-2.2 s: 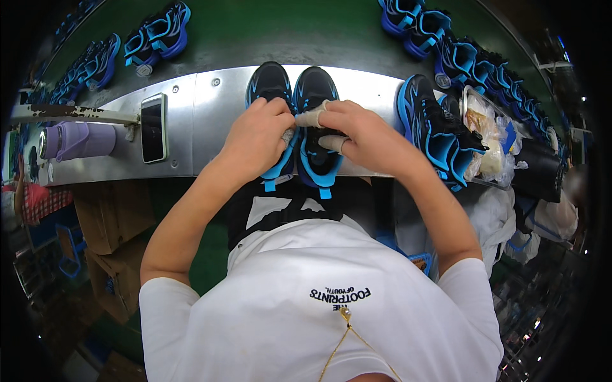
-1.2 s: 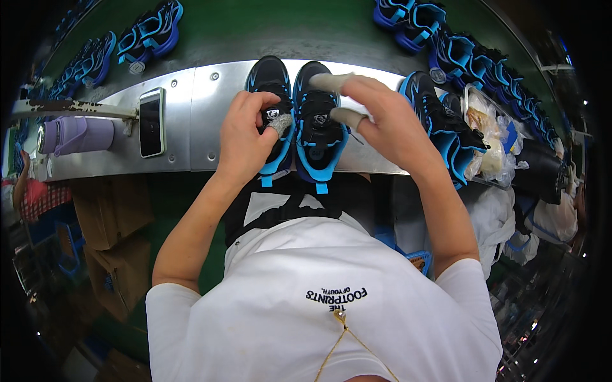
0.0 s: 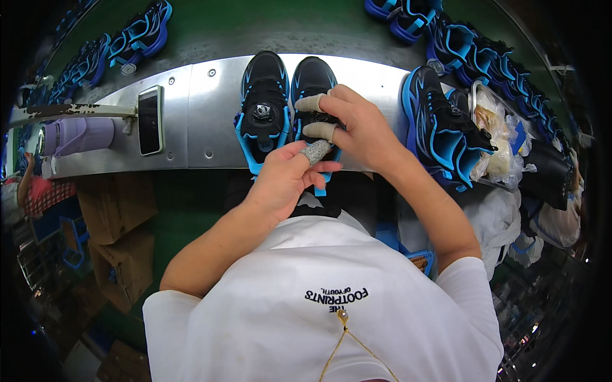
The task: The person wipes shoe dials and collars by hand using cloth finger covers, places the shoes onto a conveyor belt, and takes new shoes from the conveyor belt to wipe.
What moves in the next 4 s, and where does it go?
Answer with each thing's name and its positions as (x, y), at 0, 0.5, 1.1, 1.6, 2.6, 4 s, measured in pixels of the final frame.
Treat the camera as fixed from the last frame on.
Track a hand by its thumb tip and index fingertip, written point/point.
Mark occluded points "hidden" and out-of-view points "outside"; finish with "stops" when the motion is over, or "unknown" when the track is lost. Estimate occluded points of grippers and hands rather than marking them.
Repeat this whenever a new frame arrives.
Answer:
black and blue sneaker: (264, 113) (264, 113) (264, 113) (264, 113) (267, 116) (265, 126)
left hand: (320, 150)/(332, 148) (321, 152)/(331, 146) (322, 154)/(333, 147) (321, 154)/(332, 146) (254, 133)/(269, 103) (266, 136)/(261, 103)
right hand: (318, 133)/(297, 99) (320, 141)/(295, 107) (322, 128)/(300, 91) (316, 136)/(303, 110) (277, 61)/(275, 43) (243, 77)/(241, 62)

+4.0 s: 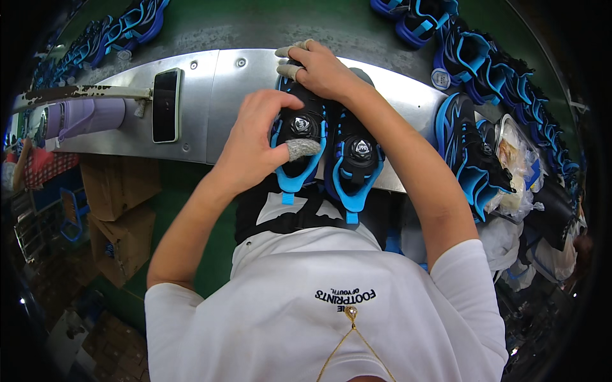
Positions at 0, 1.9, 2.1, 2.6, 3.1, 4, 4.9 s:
black and blue sneaker: (300, 129) (299, 129) (297, 126) (303, 121) (175, 3) stops
black and blue sneaker: (357, 145) (357, 145) (357, 145) (354, 154) outside outside outside
black and blue sneaker: (389, 8) (389, 8) (389, 8) (389, 8) (389, 8) (296, 115) (302, 126)
black and blue sneaker: (425, 21) (425, 21) (425, 21) (425, 21) outside (351, 146) (354, 160)
left hand: (307, 146)/(307, 110) (283, 167)/(288, 162) (283, 172)/(291, 162) (326, 200)/(338, 175) (251, 14)/outside (280, 120)/(271, 94) (309, 163)/(318, 152)
right hand: (281, 70)/(279, 53) (306, 140)/(289, 112) (300, 142)/(293, 122) (341, 112)/(337, 83) (378, 11)/outside (358, 193)/(354, 166) (363, 191)/(353, 164)

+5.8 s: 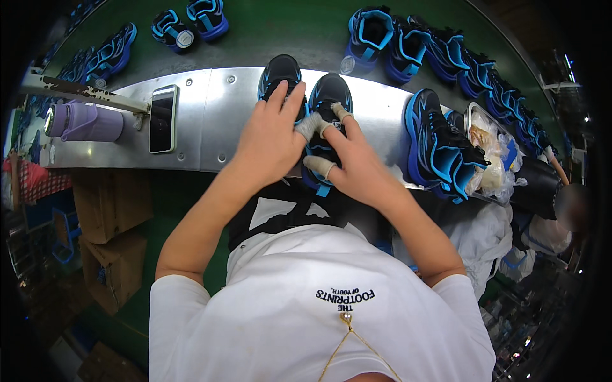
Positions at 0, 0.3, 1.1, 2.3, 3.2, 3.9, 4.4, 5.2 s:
left hand: (292, 125)/(298, 90) (283, 124)/(301, 109) (276, 116)/(292, 102) (324, 168)/(334, 169) (320, 170)/(332, 167) (323, 167)/(333, 167) (324, 165)/(330, 168) (305, 149)/(310, 144)
right hand: (322, 156)/(317, 120) (335, 151)/(326, 126) (332, 145)/(323, 120) (334, 153)/(323, 122) (332, 150)/(325, 129) (333, 149)/(320, 115) (331, 147)/(324, 126) (334, 125)/(334, 93)

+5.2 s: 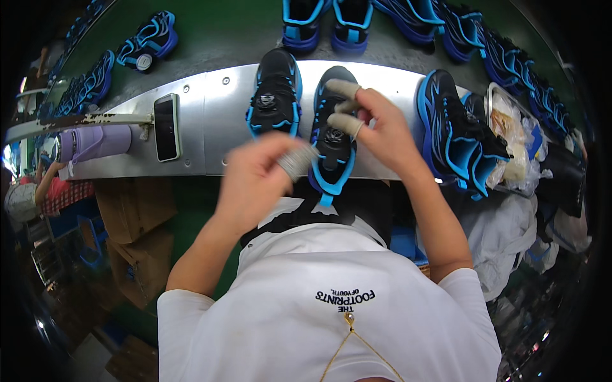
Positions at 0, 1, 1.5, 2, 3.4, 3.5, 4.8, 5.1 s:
black and blue sneaker: (274, 105) (290, 118) (291, 121) (287, 120) (284, 118) (287, 118) (145, 40) (145, 40)
black and blue sneaker: (302, 21) (302, 21) (302, 21) (302, 21) (302, 21) (302, 21) (249, 11) outside
black and blue sneaker: (352, 24) (352, 24) (352, 24) (352, 24) (352, 24) (352, 24) (302, 15) (375, 13)
left hand: (299, 154)/(305, 147) (287, 129)/(295, 103) (292, 123)/(286, 94) (268, 150)/(277, 146) (274, 141)/(291, 135) (276, 146)/(292, 139) (259, 42)/(254, 31) (347, 30)/(339, 22)
right hand: (332, 122)/(330, 86) (268, 75)/(267, 62) (266, 76)/(266, 63) (279, 73)/(267, 61) (278, 126)/(264, 104) (298, 97)/(287, 77) (294, 45)/(284, 17) (378, 37)/(374, 12)

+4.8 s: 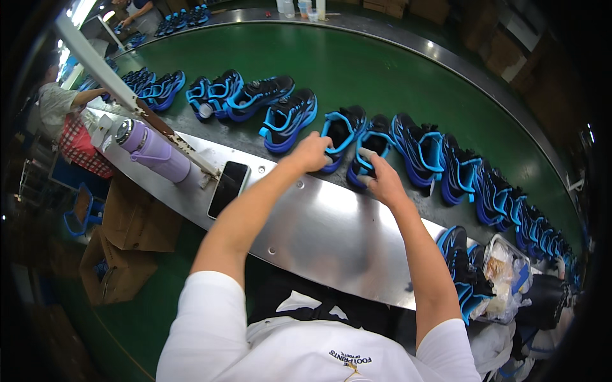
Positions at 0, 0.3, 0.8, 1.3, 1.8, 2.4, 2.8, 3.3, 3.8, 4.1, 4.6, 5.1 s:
black and blue sneaker: (341, 136) (399, 142) (337, 236) (339, 249) (335, 245) (332, 242) (333, 240) (340, 240) (336, 247) (341, 245) (343, 254) (338, 246)
black and blue sneaker: (371, 151) (421, 163) (376, 250) (374, 265) (377, 264) (371, 261) (363, 264) (375, 273) (371, 280) (380, 280) (383, 285) (382, 276)
left hand: (334, 163)/(332, 150) (400, 178)/(396, 168) (314, 285)/(320, 273) (329, 247)/(347, 230) (321, 250)/(339, 240) (325, 275)/(346, 251) (337, 273)/(348, 254) (345, 266)/(353, 253) (348, 267)/(352, 266) (350, 264)/(357, 258) (351, 267)/(362, 256) (358, 293)/(365, 289)
right hand: (361, 181)/(363, 153) (420, 191)/(425, 169) (357, 297)/(351, 273) (383, 264)/(382, 240) (379, 274)/(378, 250) (346, 286)/(361, 253) (351, 291)/(360, 262) (347, 298)/(363, 267) (379, 288)/(370, 273) (387, 286)/(379, 272) (385, 289)/(381, 272) (376, 280)/(376, 259)

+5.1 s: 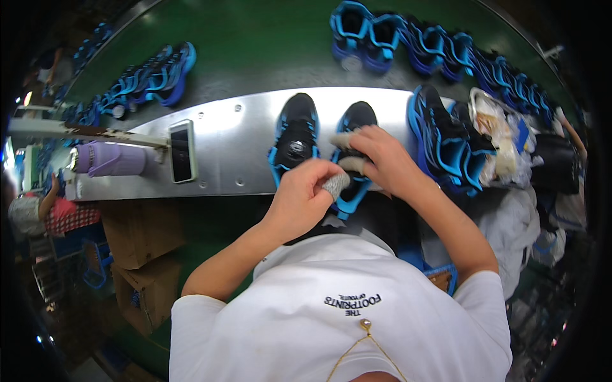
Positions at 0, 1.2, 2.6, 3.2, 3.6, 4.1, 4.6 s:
black and blue sneaker: (295, 145) (295, 145) (295, 145) (295, 145) (306, 158) (307, 167) (308, 168)
left hand: (335, 184)/(342, 177) (338, 178)/(346, 176) (339, 175)/(352, 170) (320, 163)/(323, 151) (301, 163)/(313, 141) (312, 176)/(315, 150) (307, 173)/(315, 147)
right hand: (351, 164)/(340, 141) (346, 160)/(335, 138) (343, 158)/(336, 129) (354, 124)/(360, 93) (296, 109)/(297, 90) (286, 121)/(284, 103) (288, 119)/(284, 106)

